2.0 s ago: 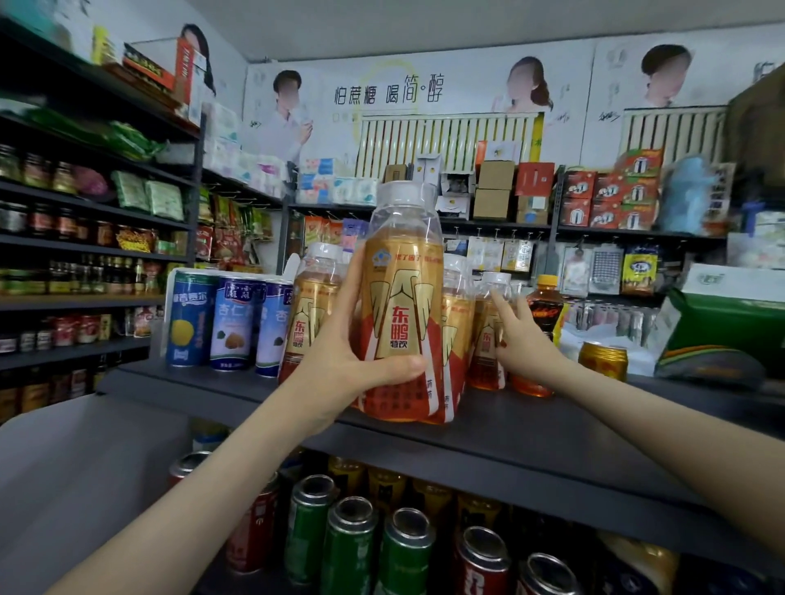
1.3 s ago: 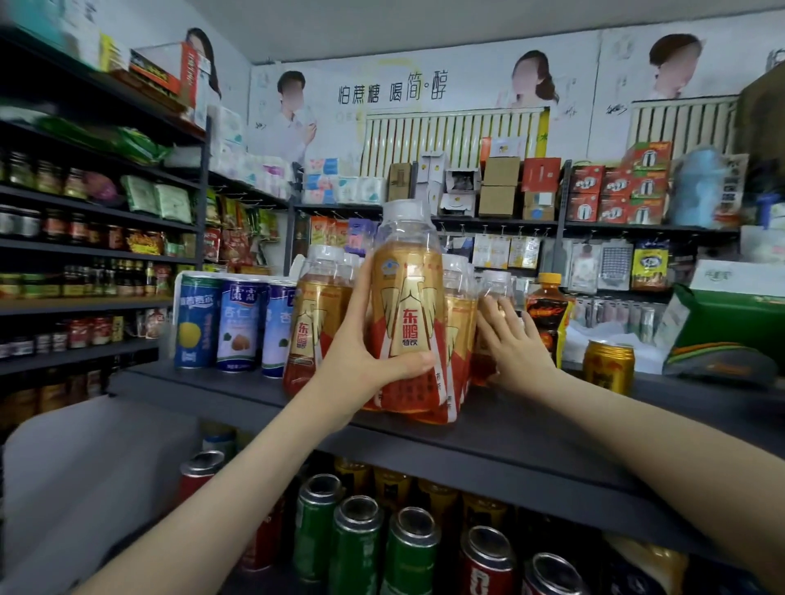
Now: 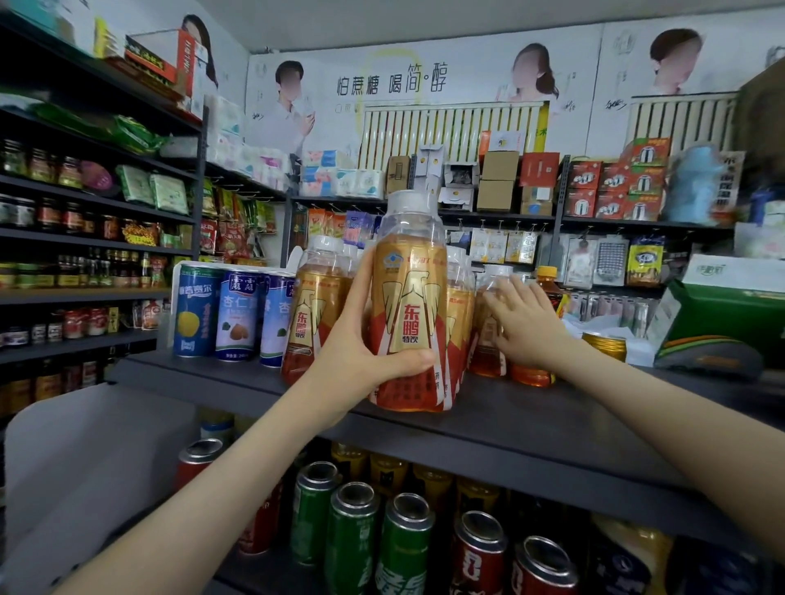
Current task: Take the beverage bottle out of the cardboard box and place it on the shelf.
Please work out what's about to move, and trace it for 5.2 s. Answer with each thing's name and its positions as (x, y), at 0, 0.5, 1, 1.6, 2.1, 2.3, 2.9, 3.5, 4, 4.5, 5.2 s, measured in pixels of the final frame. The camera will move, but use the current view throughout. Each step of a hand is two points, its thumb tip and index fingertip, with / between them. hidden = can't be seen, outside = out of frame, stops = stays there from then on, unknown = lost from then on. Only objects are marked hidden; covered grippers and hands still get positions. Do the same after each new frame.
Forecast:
gold and red drink bottle with white cap: (408, 307) (519, 304) (493, 331) (501, 329) (491, 327) (492, 326) (491, 326) (486, 326) hidden hidden hidden
left hand: (437, 360)/(383, 244) (539, 339)/(500, 240) (457, 383)/(472, 297) (458, 388)/(463, 305) (461, 394)/(454, 308) (463, 381)/(464, 301) (467, 385)/(464, 300) (461, 385)/(453, 310) outside outside outside
right hand: (488, 331)/(484, 285) (501, 313)/(492, 286) (464, 337)/(516, 293) (491, 354)/(511, 278) (482, 374)/(494, 287) (489, 371)/(490, 293) (472, 373)/(484, 293) (496, 377)/(501, 316) outside outside outside

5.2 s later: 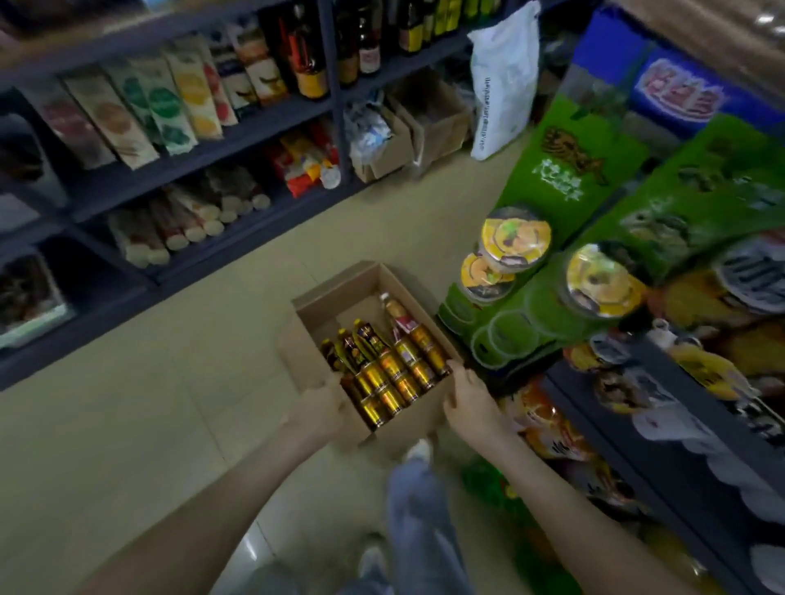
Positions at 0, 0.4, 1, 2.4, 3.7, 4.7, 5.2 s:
gold and red drink bottle with white cap: (400, 315) (400, 315) (396, 311) (357, 336) (534, 130) hidden hidden
gold and red drink bottle with white cap: hidden (392, 327) (392, 327) (393, 323) outside hidden hidden
left hand: (343, 400)/(338, 373) (329, 365)/(320, 350) (369, 357)/(361, 336) (363, 337)/(345, 322) (621, 235)/outside unknown
right hand: (446, 397)/(449, 357) (405, 353)/(397, 318) (393, 329)/(392, 304) (390, 341)/(397, 310) (579, 273)/outside unknown

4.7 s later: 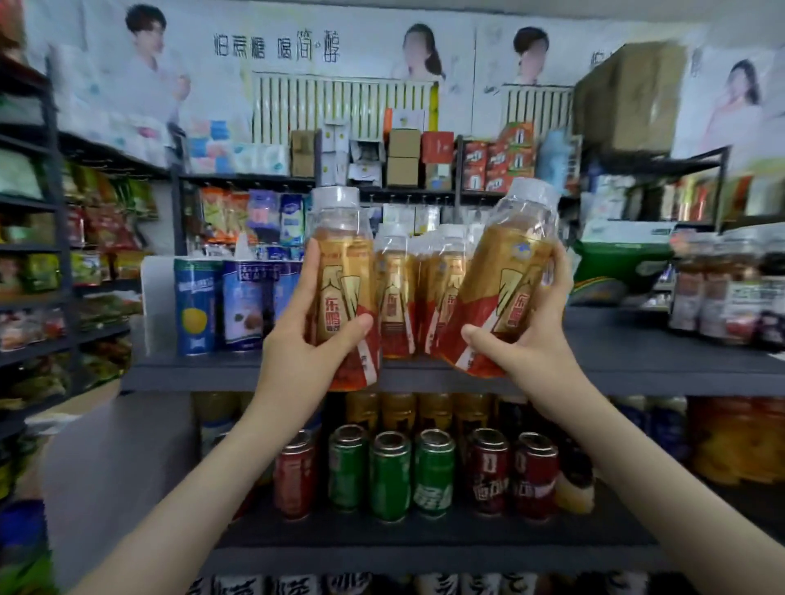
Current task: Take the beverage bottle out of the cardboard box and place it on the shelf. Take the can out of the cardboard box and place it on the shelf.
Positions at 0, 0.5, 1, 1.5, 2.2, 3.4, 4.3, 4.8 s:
gold and red drink bottle with white cap: (342, 292) (493, 278) (506, 264) (549, 275) (522, 293) hidden hidden hidden
left hand: (367, 320)/(311, 239) (454, 302)/(418, 227) (483, 287)/(442, 214) (553, 303)/(535, 227) (477, 323)/(469, 264) outside outside outside
right hand: (461, 326)/(547, 237) (478, 324)/(519, 265) (478, 292)/(525, 249) (525, 288)/(517, 266) (483, 326)/(515, 250) outside/(309, 593) outside outside

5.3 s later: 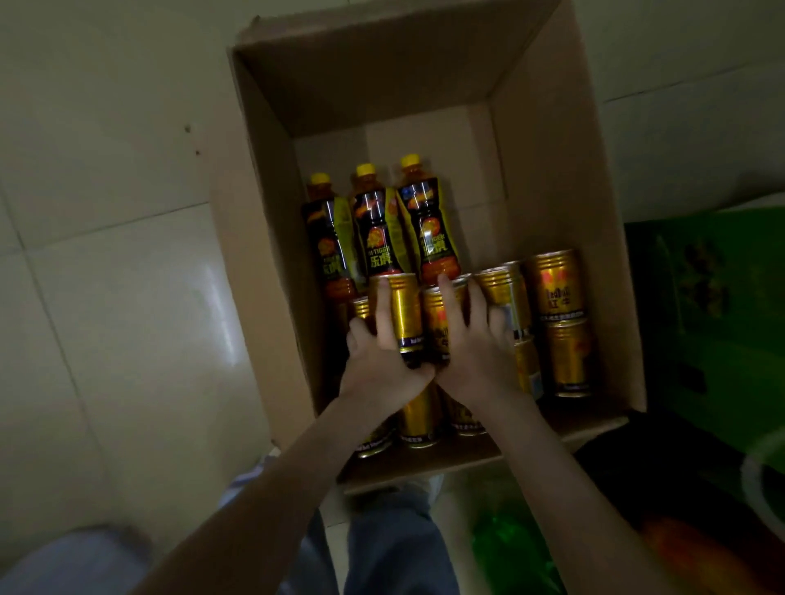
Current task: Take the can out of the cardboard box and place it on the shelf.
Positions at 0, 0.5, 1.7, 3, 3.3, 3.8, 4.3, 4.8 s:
gold Red Bull can: (400, 313) (386, 304) hidden hidden hidden hidden hidden hidden
left hand: (435, 360)/(379, 276) (412, 318)/(388, 253) unknown
right hand: (418, 357)/(448, 270) (409, 347)/(426, 294) unknown

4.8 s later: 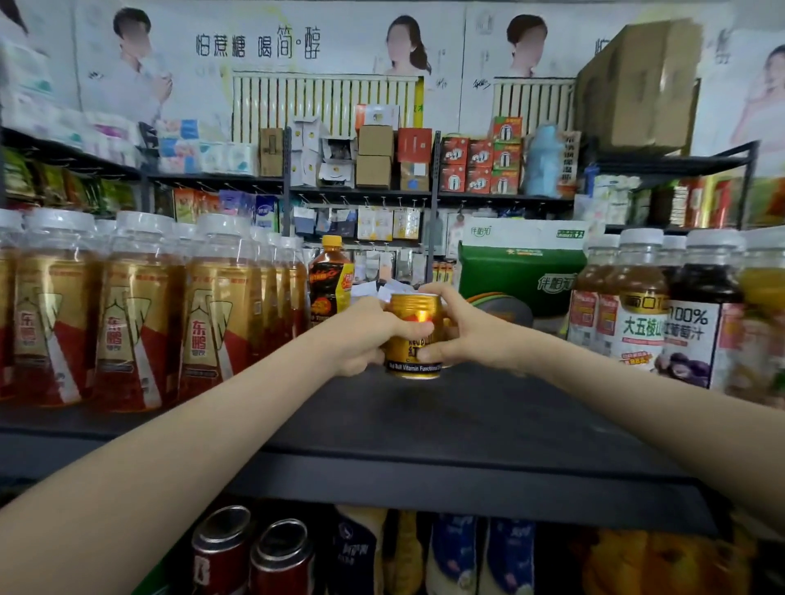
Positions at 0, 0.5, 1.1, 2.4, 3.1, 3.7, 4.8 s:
gold Red Bull can: (413, 335) (485, 336) stops
left hand: (435, 334)/(426, 317) (378, 322)/(396, 304) (386, 322)/(396, 301) outside unknown
right hand: (413, 357)/(410, 300) (477, 346)/(483, 303) (481, 351)/(488, 310) outside unknown

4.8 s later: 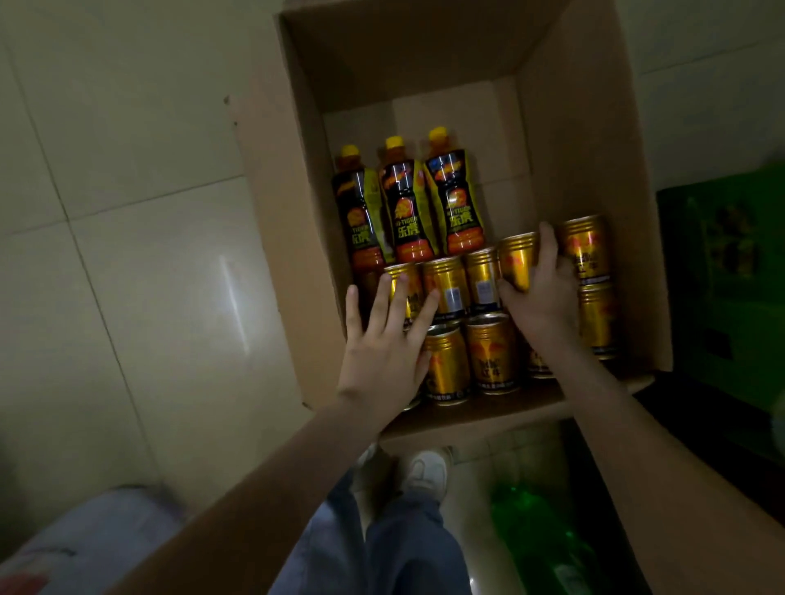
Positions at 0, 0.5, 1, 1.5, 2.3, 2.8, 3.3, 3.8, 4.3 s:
gold Red Bull can: (521, 261) (495, 317) (445, 312) (421, 316) hidden hidden hidden hidden hidden
gold Red Bull can: (541, 353) (541, 353) (534, 332) (569, 325) hidden hidden hidden hidden hidden
left hand: (427, 351)/(427, 291) (509, 358)/(467, 257) (460, 358)/(435, 261) (433, 392)/(410, 256) unknown
right hand: (498, 280)/(548, 222) (477, 342)/(500, 267) (515, 327)/(546, 289) (541, 353)/(574, 294) unknown

